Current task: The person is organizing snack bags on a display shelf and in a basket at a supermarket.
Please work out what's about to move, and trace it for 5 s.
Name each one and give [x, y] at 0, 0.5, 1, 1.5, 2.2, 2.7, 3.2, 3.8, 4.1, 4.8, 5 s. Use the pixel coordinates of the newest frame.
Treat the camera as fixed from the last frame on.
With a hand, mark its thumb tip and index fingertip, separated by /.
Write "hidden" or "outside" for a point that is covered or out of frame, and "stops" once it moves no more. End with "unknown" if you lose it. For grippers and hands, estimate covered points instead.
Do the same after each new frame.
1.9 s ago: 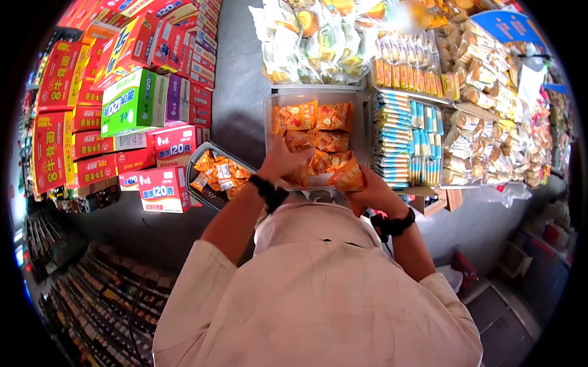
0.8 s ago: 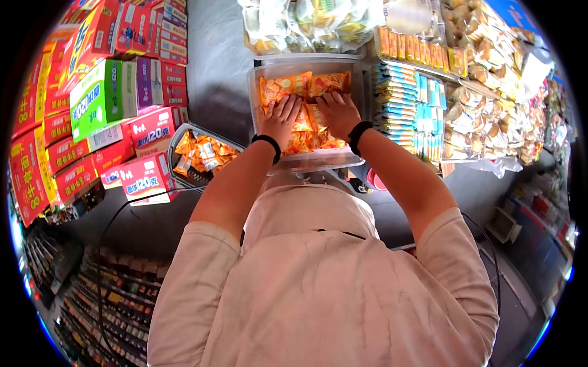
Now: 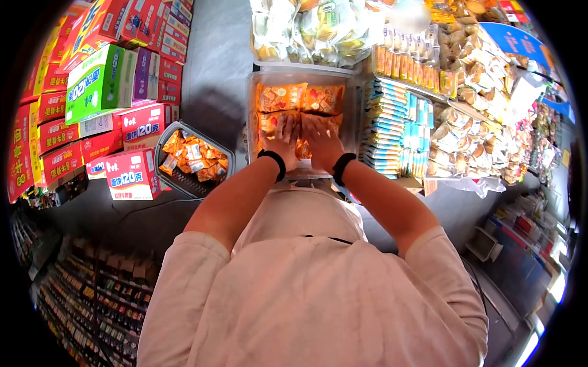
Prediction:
orange snack bag: hidden hidden hidden hidden hidden hidden hidden [189, 151] [192, 152] [175, 174] [180, 176]
left hand: [293, 151]/[297, 122] [296, 152]/[297, 123] [282, 175]/[280, 170] [230, 235]/[235, 244] [216, 269]/[220, 273] [191, 241]/[192, 240] [192, 200]/[191, 199] [179, 179]/[181, 179] [178, 166]/[180, 165] [169, 172]/[181, 166] [180, 176]/[185, 170]
right hand: [316, 149]/[305, 123] [309, 141]/[305, 117] [309, 147]/[313, 143] [294, 175]/[296, 173] [196, 249]/[200, 249] [237, 227]/[241, 223] [193, 178]/[201, 182] [191, 153]/[195, 139] [196, 148]/[196, 137] [180, 174]/[180, 173] [179, 174]/[181, 174]

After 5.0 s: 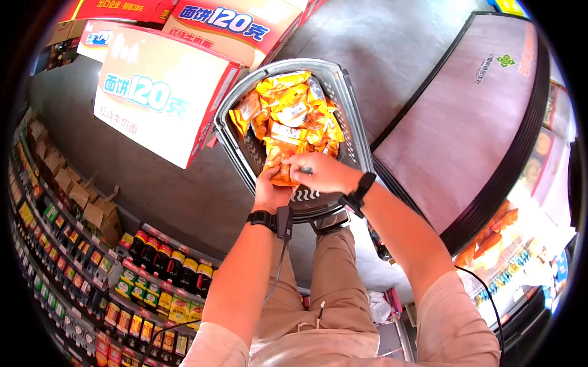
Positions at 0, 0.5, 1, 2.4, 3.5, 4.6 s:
orange snack bag: [283, 167] [275, 186] [313, 246] [471, 343] [478, 275] [479, 275]
orange snack bag: hidden [315, 101] [362, 256] [485, 332] [484, 327] [480, 275]
left hand: [275, 162]/[284, 153] [272, 195]/[272, 174] [319, 265]/[308, 224] [488, 347]/[488, 335] [482, 281]/[481, 275] [470, 293]/[481, 278]
right hand: [297, 174]/[297, 174] [322, 108]/[322, 109] [365, 258]/[362, 251] [484, 338]/[493, 330] [491, 327]/[494, 316] [475, 280]/[488, 267]

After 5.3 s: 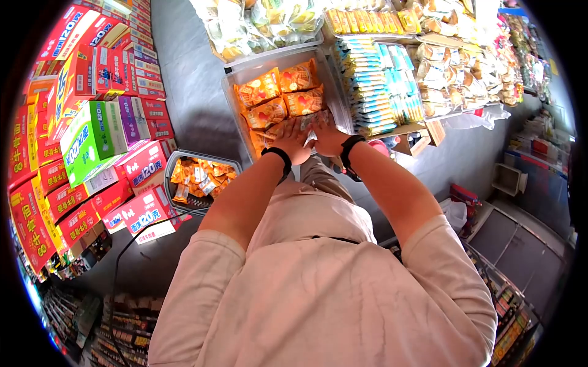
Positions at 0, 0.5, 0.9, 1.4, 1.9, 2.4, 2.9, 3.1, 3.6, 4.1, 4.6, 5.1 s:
orange snack bag: hidden hidden hidden hidden hidden hidden hidden [181, 172] [187, 170] [182, 194] [168, 241] [216, 288]
orange snack bag: hidden hidden hidden hidden hidden hidden hidden [206, 165] [208, 166] [211, 191] [217, 225] [247, 265]
left hand: [312, 139]/[308, 122] [316, 144]/[308, 134] [304, 151]/[297, 143] [253, 240]/[255, 236] [259, 287]/[260, 286] [203, 234]/[206, 231] [183, 186]/[179, 184] [184, 177]/[179, 177] [191, 172]/[180, 167] [181, 196]/[179, 198] [158, 248]/[159, 244] [187, 281]/[189, 275]
right hand: [316, 139]/[312, 121] [322, 149]/[326, 145] [317, 148]/[323, 143] [285, 204]/[277, 187] [252, 248]/[252, 241] [258, 198]/[260, 193] [236, 198]/[238, 196] [213, 179]/[219, 177] [209, 171]/[215, 169] [212, 191]/[215, 189] [219, 216]/[215, 211] [255, 259]/[253, 254]

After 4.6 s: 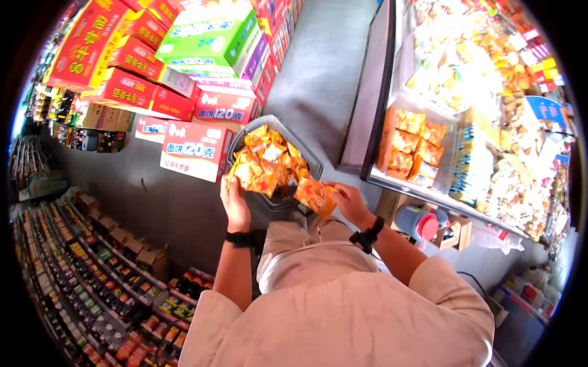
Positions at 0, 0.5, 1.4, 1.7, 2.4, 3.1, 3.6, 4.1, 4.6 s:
orange snack bag: [254, 174] [292, 261] [441, 186] [466, 159] [461, 126] [462, 127] [458, 127] [462, 127] [469, 132]
orange snack bag: [315, 196] [358, 246] [472, 204] [481, 188] [485, 209] [495, 201] stops
left hand: [235, 174]/[239, 170] [266, 229]/[276, 224] [439, 162]/[434, 151] [462, 134]/[459, 138] [469, 111]/[458, 104] [462, 125]/[451, 114] [465, 131]/[444, 126] [460, 125]/[451, 120] [462, 123]/[465, 122]
right hand: [328, 189]/[322, 182] [377, 242]/[373, 237] [476, 202]/[473, 195] [486, 190]/[480, 183] [495, 212]/[491, 215] [503, 204]/[499, 203] [500, 206]/[496, 207] [502, 203]/[498, 201] [504, 203]/[499, 202]

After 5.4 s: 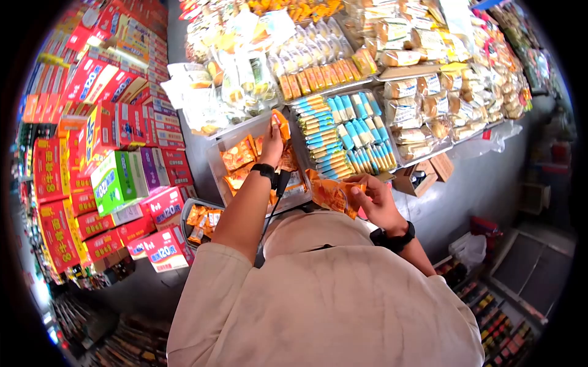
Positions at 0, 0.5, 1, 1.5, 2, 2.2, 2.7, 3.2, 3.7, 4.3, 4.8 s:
orange snack bag: [334, 194] [292, 182] [216, 197] [202, 175] [225, 186] [228, 184] [246, 147] [262, 133] [261, 132] [262, 135] [268, 131]
left hand: [276, 121]/[275, 115] [244, 157]/[271, 151] [201, 193]/[208, 184] [182, 165]/[194, 154] [212, 173]/[225, 179] [213, 170]/[225, 174] [230, 144]/[219, 134] [251, 127]/[261, 128] [259, 131]/[257, 126] [250, 125]/[263, 127] [265, 125]/[268, 124]
right hand: [354, 186]/[349, 184] [312, 158]/[309, 162] [224, 172]/[231, 174] [222, 195]/[221, 188] [244, 199]/[244, 194] [257, 191]/[249, 186] [254, 145]/[257, 149] [259, 131]/[266, 129] [275, 130]/[274, 125] [292, 170]/[288, 156] [330, 186]/[327, 177]

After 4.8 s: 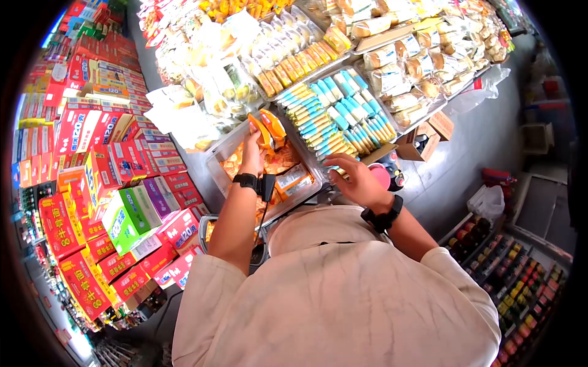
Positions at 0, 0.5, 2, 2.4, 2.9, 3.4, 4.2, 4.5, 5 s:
orange snack bag: hidden hidden hidden hidden [227, 226] [233, 227] [220, 262] [217, 265] [215, 274]
orange snack bag: hidden hidden hidden hidden hidden hidden [238, 228] [244, 226] [230, 243]
left hand: [256, 126]/[259, 125] [237, 147]/[240, 149] [284, 313]/[285, 315] [232, 281]/[236, 285] [230, 247]/[231, 248] [243, 251]/[245, 251] [220, 258]/[223, 253] [217, 261]/[220, 256] [215, 268]/[218, 265]
right hand: [333, 170]/[328, 162] [316, 171]/[309, 168] [272, 278]/[273, 274] [225, 255]/[227, 254] [235, 234]/[235, 230] [238, 224]/[238, 221] [242, 232]/[242, 231] [246, 234]/[247, 233] [232, 243]/[235, 241]

